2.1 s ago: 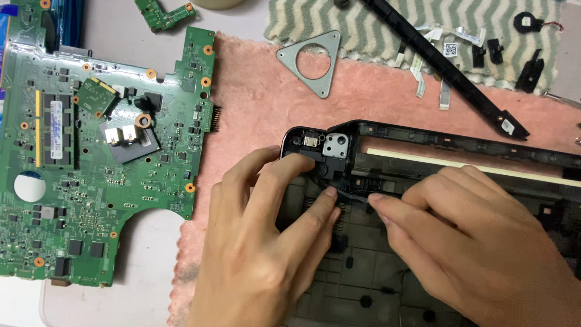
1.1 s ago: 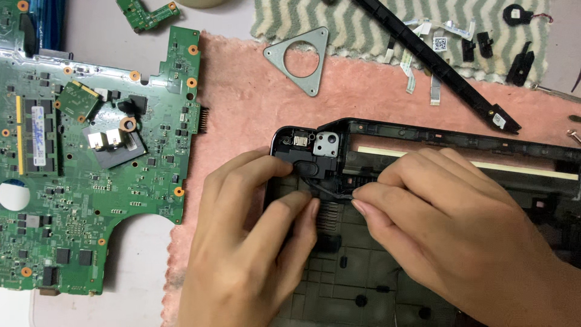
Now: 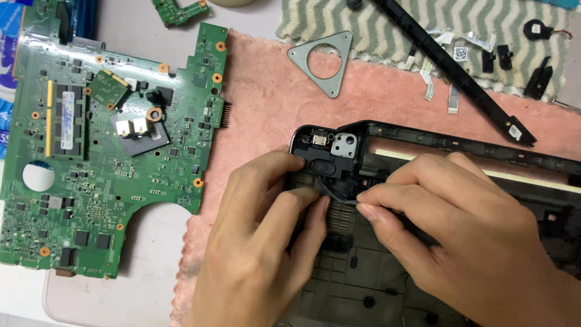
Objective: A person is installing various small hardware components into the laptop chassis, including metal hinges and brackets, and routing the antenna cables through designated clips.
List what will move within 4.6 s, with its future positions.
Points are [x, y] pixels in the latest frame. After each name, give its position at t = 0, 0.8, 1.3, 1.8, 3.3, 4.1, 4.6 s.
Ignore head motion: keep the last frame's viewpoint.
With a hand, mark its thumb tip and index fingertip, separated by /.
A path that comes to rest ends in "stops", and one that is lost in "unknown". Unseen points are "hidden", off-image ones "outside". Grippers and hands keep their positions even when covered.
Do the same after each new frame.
black sleeved cable with red wires and white connector: [350, 202] [329, 201] [314, 194] [303, 187] [313, 183] [338, 183] [340, 188]
left hand: [323, 201]/[315, 193] [308, 212]/[306, 215] [291, 204]/[292, 199] [275, 213]/[289, 190] [289, 211]/[298, 193] [282, 214]/[293, 186] [281, 202]/[295, 163]
right hand: [367, 202]/[366, 201] [349, 199]/[338, 190] [320, 214]/[321, 197] [322, 196]/[312, 188] [329, 204]/[320, 182] [359, 188]/[351, 182] [354, 192]/[355, 192]

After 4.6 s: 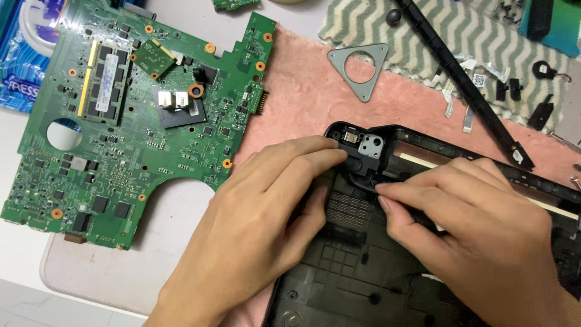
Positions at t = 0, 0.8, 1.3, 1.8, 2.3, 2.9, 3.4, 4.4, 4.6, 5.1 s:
black sleeved cable with red wires and white connector: [369, 188] [373, 189] [372, 193] [372, 189] [370, 178] [373, 185] [367, 185] [370, 184] [373, 187] [392, 195]
left hand: [321, 192]/[343, 157] [303, 155]/[315, 166] [317, 174]/[322, 164] [316, 173]/[321, 164] [318, 169]/[324, 157] [323, 175]/[322, 168] [321, 168]/[345, 156] [336, 150]/[355, 122] [338, 143]/[353, 123] [336, 150]/[353, 126]
right hand: [383, 193]/[384, 194] [378, 193]/[364, 199] [360, 194]/[345, 187] [374, 199]/[352, 182] [389, 190]/[343, 181] [382, 203]/[342, 176] [383, 194]/[375, 192] [387, 200]/[373, 174] [389, 201]/[374, 178] [417, 181]/[395, 162]

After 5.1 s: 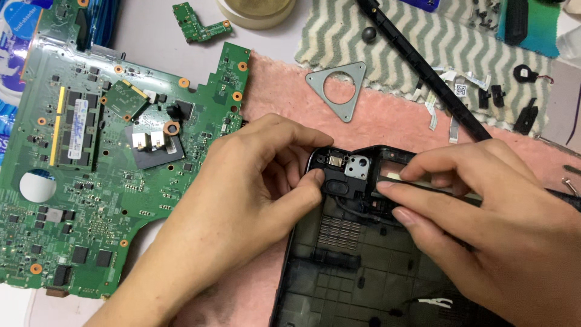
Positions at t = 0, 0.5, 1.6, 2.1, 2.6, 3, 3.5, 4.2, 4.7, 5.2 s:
black sleeved cable with red wires and white connector: [379, 220] [380, 220] [375, 221] [379, 216] [373, 220] [370, 221] [369, 222] [384, 221] [395, 227] [417, 230]
left hand: [318, 179]/[333, 152] [327, 183]/[333, 155] [322, 185]/[328, 156] [361, 211]/[372, 156] [360, 211]/[378, 136] [355, 217]/[378, 138] [358, 219]/[373, 133] [369, 220]/[379, 127] [378, 228]/[380, 134] [391, 232]/[390, 149]
right hand: [404, 204]/[379, 185] [420, 245]/[407, 220] [395, 247]/[391, 216] [429, 246]/[396, 213] [406, 251]/[380, 213] [408, 238]/[384, 217] [405, 235]/[382, 217] [408, 265]/[385, 226] [459, 290]/[426, 233] [507, 297]/[489, 254]

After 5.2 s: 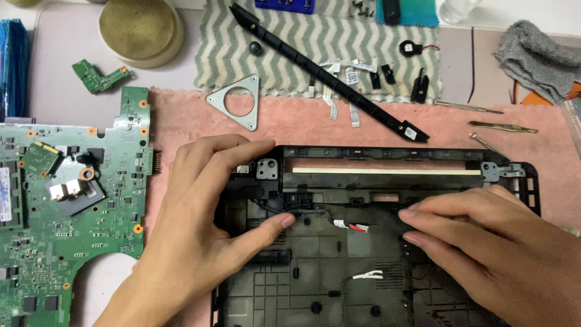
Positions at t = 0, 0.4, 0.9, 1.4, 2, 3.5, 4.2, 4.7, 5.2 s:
black sleeved cable with red wires and white connector: [310, 212] [317, 209] [310, 209] [315, 211] [315, 212] [274, 211] stops
left hand: [290, 219]/[268, 147] [297, 227]/[289, 210] [298, 233]/[293, 215] [299, 233]/[296, 216] [301, 234]/[297, 218] [442, 303]/[393, 199] [446, 291]/[398, 211] [444, 293]/[400, 211] [450, 301]/[412, 211]
right hand: [424, 253]/[398, 218] [383, 260]/[378, 219] [389, 237]/[366, 216] [399, 226]/[382, 209] [394, 247]/[366, 215] [420, 216]/[429, 217] [427, 209]/[437, 207] [465, 227]/[466, 225] [489, 304]/[477, 251]

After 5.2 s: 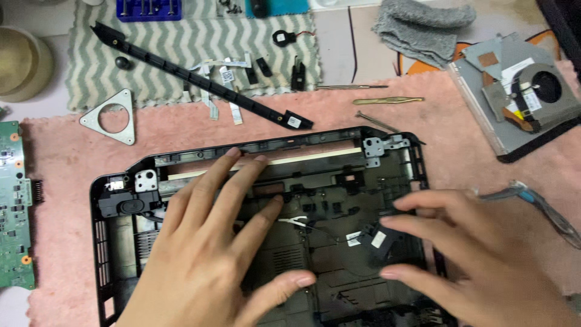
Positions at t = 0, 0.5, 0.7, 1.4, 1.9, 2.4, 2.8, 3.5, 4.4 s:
small black speaker module: [379, 240] [402, 203] [390, 170] [387, 165] [391, 159] [389, 168] [388, 168] [381, 167] [380, 171]
left hand: [312, 281]/[281, 198] [316, 269]/[276, 212] [315, 268]/[279, 208] [300, 235]/[276, 207] [299, 232]/[278, 204] [296, 229]/[276, 204] [296, 228]/[276, 205] [292, 224]/[273, 208] [222, 255]/[249, 287]
right hand: [393, 275]/[381, 224] [402, 227]/[396, 206] [394, 175]/[378, 153] [400, 171]/[379, 151] [403, 172]/[391, 142] [403, 172]/[388, 156] [402, 172]/[388, 157] [395, 168]/[391, 162] [399, 169]/[400, 171]

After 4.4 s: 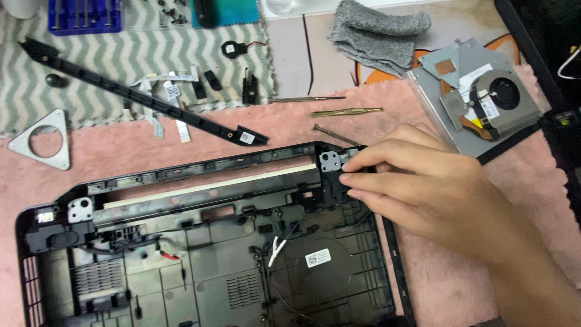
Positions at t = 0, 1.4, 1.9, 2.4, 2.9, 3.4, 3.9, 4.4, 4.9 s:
small black speaker module: [338, 188] [351, 179] [349, 180] [348, 176] [348, 179] stops
left hand: [172, 285]/[199, 320] [327, 239]/[338, 198] [336, 236]/[338, 195] [333, 221]/[336, 193] [323, 213]/[333, 191] [324, 225]/[330, 207] [326, 224]/[331, 200] [328, 229]/[326, 199] [328, 244]/[327, 204]
right hand: [352, 188]/[353, 190] [372, 178]/[372, 169] [361, 186]/[360, 163] [356, 182]/[356, 169] [344, 196]/[357, 169] [348, 205]/[359, 178] [351, 204]/[359, 182] [350, 204]/[360, 184] [351, 199]/[359, 182]

